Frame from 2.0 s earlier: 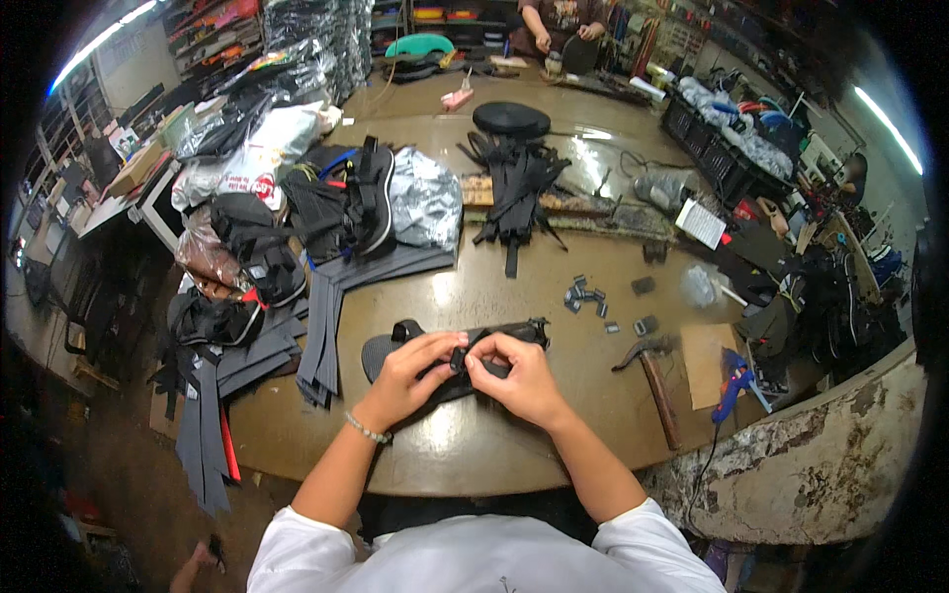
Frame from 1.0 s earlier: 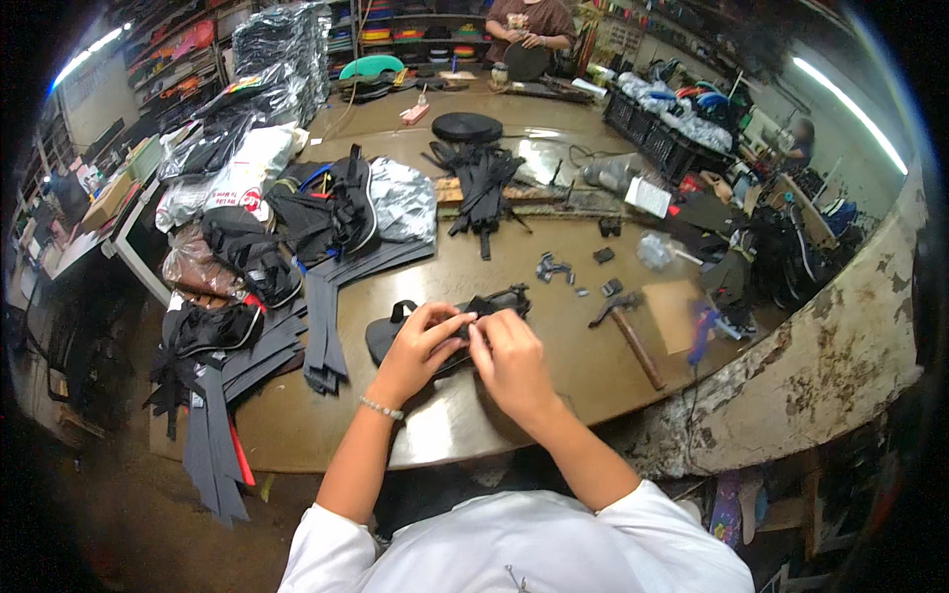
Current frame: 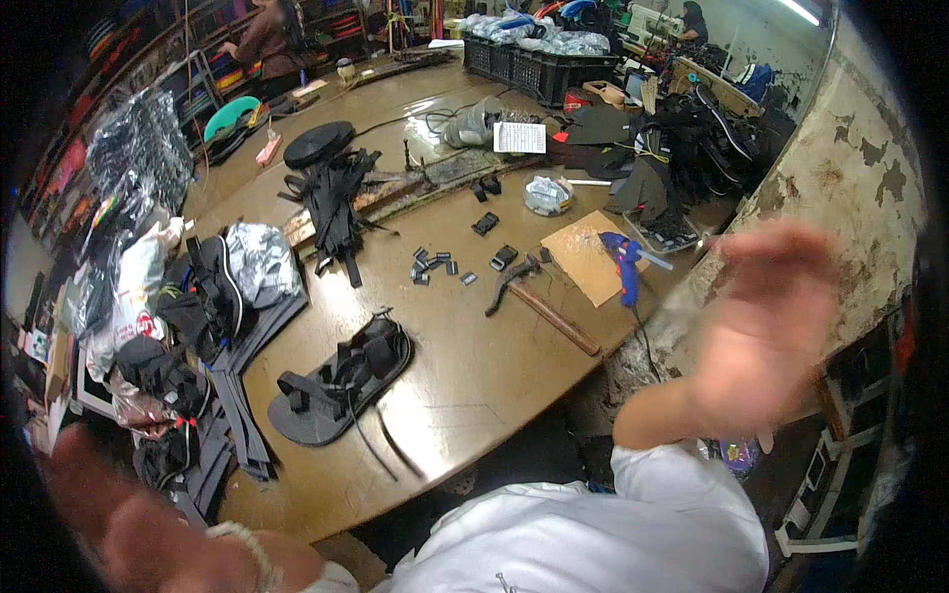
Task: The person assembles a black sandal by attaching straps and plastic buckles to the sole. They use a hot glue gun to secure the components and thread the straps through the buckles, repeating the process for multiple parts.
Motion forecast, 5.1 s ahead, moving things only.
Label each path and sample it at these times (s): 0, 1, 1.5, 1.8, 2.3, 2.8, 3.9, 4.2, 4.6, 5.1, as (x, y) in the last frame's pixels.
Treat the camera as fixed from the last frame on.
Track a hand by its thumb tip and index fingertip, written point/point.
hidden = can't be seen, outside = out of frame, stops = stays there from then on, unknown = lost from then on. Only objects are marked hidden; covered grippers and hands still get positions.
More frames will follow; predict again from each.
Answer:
blue hot glue gun: (624, 262) (624, 262) (624, 262) (624, 262) (624, 262) (628, 255) (600, 279) (615, 258) (621, 245) (619, 247)
small black strap-end clip: (469, 277) (469, 277) (469, 277) (475, 277) (449, 372) (387, 402) hidden hidden hidden hidden
right hand: (774, 304)/(763, 236) outside (531, 311)/(517, 246) (483, 287)/(477, 275) (460, 368)/(451, 359) (635, 268)/(660, 263) (597, 284)/(605, 283) (611, 262)/(621, 259) (612, 249)/(625, 253) (611, 251)/(624, 254)

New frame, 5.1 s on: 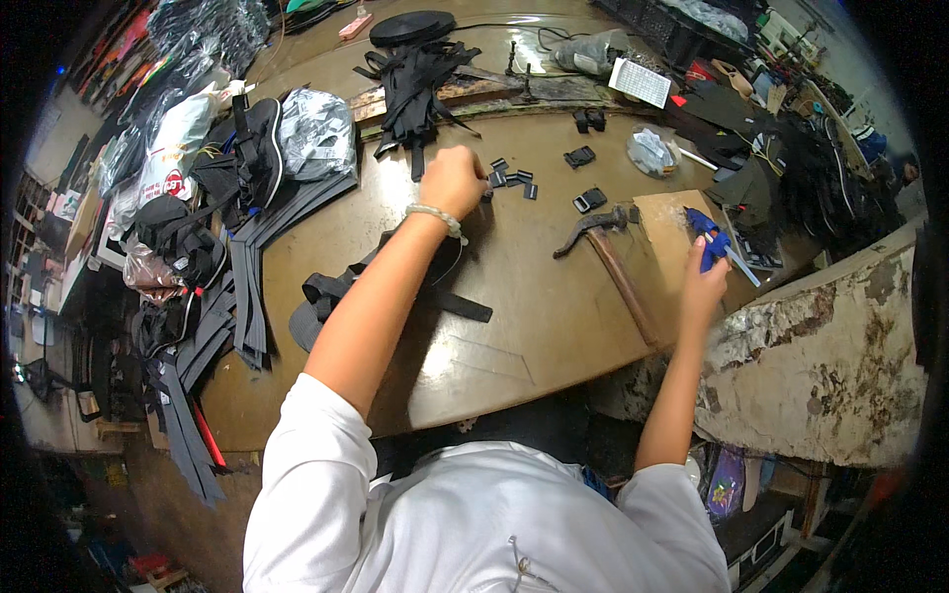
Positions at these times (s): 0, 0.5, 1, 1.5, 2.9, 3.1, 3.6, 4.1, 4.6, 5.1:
blue hot glue gun: (709, 239) (662, 270) (478, 358) (507, 351) (703, 252) stops
small black strap-end clip: (486, 193) (391, 260) (408, 289) (424, 283) (532, 302) (515, 289) (502, 265) (489, 266) stops
left hand: (483, 180)/(472, 174) (381, 272)/(386, 252) (395, 300)/(394, 289) (410, 294)/(409, 284) (432, 371)/(440, 355) (447, 316)/(443, 297) (471, 262)/(473, 248) (469, 262)/(477, 248) (471, 264)/(478, 249) (474, 269)/(480, 250)
right hand: (700, 240)/(709, 247) (647, 281)/(663, 275) (469, 385)/(517, 341) (485, 381)/(531, 338) (533, 319)/(533, 299) (518, 302)/(519, 285) (508, 279)/(506, 260) (495, 280)/(494, 262) (494, 287)/(495, 266) (498, 273)/(496, 258)

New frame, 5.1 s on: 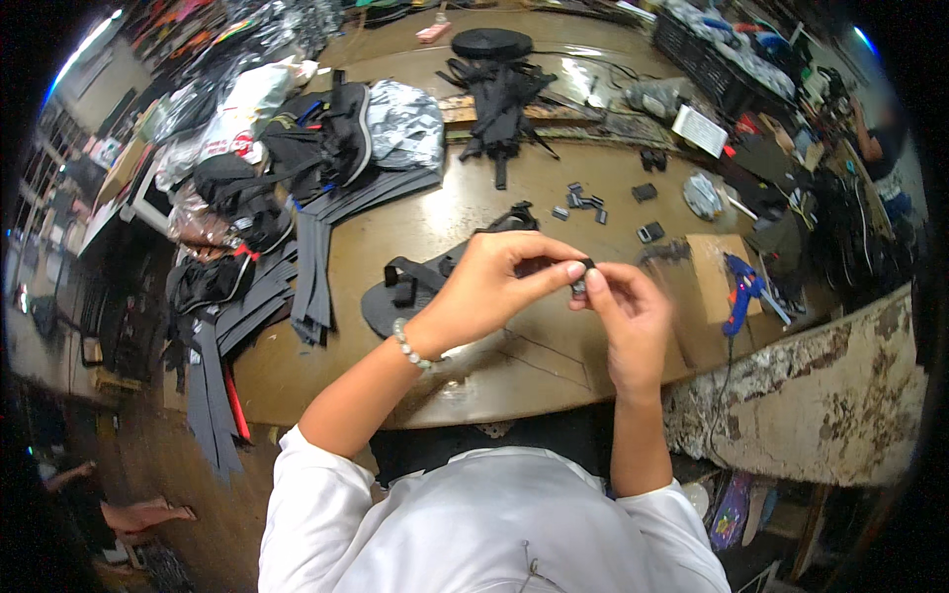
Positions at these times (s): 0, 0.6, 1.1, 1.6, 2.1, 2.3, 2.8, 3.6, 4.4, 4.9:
black strapped sandal: (448, 277) (448, 277) (455, 272) (342, 97) (334, 110) stops
black strapped sandal: (212, 282) (212, 282) (212, 282) (212, 282) (212, 282) (212, 282) (106, 247) (483, 318) (479, 306) (472, 299)
small black strap-end clip: (581, 279) (581, 335) (518, 409) hidden hidden hidden hidden hidden hidden hidden
left hand: (573, 273)/(575, 259) (488, 333)/(470, 230) (402, 320)/(419, 229) outside (231, 319)/(216, 284) (232, 291)/(210, 257) (64, 252)/(80, 268) (538, 411)/(533, 393) (423, 299)/(411, 301) (425, 316)/(408, 291)
right hand: (589, 280)/(586, 267) (605, 232)/(588, 214) (529, 259)/(509, 233) (345, 110)/(379, 97) (466, 183)/(466, 179) (567, 238)/(554, 238) (647, 312)/(616, 305) (623, 335)/(615, 318) (465, 326)/(469, 324) (515, 284)/(495, 264)

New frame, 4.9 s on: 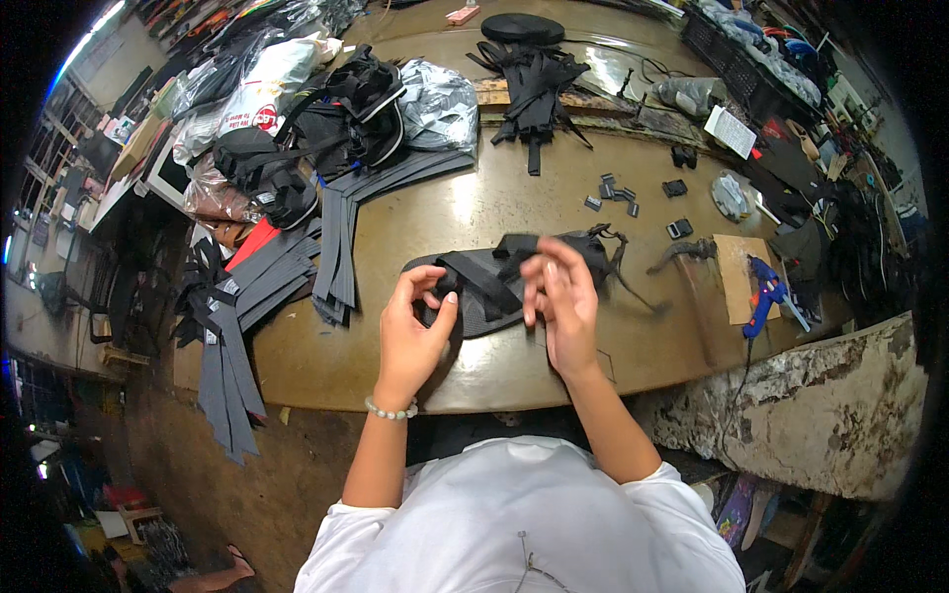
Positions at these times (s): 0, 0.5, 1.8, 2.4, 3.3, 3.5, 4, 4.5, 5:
black strapped sandal: (504, 285) (505, 284) (429, 299) (421, 305) stops
left hand: (454, 299)/(438, 273) (456, 276)/(451, 275) (412, 302)/(412, 266) (458, 337)/(438, 323) (482, 333)/(463, 312) (474, 316)/(458, 303) (477, 314)/(461, 307) (479, 315)/(466, 304) (452, 352)/(446, 328)
right hand: (551, 272)/(530, 251) (547, 290)/(547, 275) (488, 324)/(497, 310) (478, 320)/(489, 311) (503, 291)/(507, 279) (493, 310)/(500, 298) (498, 273)/(500, 290) (489, 276)/(496, 294) (455, 342)/(448, 320)

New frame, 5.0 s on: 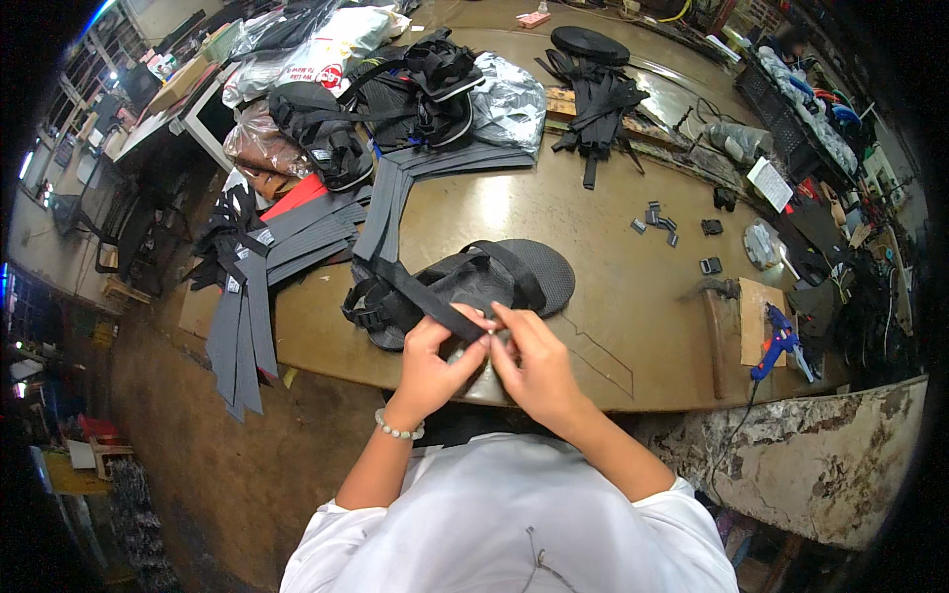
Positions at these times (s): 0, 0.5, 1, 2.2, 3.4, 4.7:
black strapped sandal: (463, 292) (471, 290) (480, 287) (517, 301) (540, 286) (528, 282)
black plastic buckle: (712, 227) (712, 227) (712, 227) (719, 215) (526, 332) (567, 301)
left hand: (488, 343)/(488, 318) (480, 329)/(487, 311) (467, 330)/(466, 295) (482, 311)/(474, 263) (452, 227)/(433, 234) (535, 283)/(528, 284)
right hand: (496, 333)/(494, 310) (514, 302)/(493, 333) (491, 335)/(483, 302) (701, 221)/(706, 202) (531, 324)/(524, 314) (576, 302)/(565, 282)

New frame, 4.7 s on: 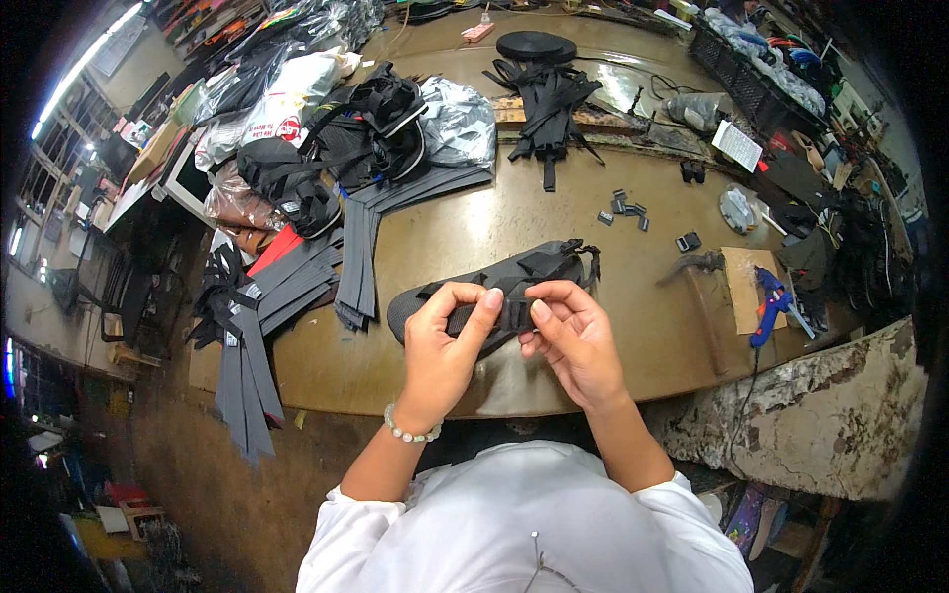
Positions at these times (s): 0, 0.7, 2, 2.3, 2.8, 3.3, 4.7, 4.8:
black strapped sandal: (489, 296) (487, 306) (494, 301) (496, 300) (495, 301) (489, 303) (486, 316) (484, 313)
black plastic buckle: (515, 310) (463, 300) (485, 287) (487, 285) (480, 289) (475, 274) (473, 297) (474, 293)
left hand: (493, 296)/(491, 298) (225, 243)/(264, 240) (463, 284)/(445, 280) (463, 287)/(472, 249) (469, 303)/(477, 271) (454, 289)/(455, 251) (528, 340)/(533, 319) (518, 340)/(522, 321)
right hand: (538, 307)/(527, 290) (479, 291)/(481, 280) (483, 291)/(482, 275) (488, 286)/(481, 272) (483, 285)/(477, 276) (653, 316)/(654, 321) (574, 332)/(573, 309) (572, 327)/(581, 297)

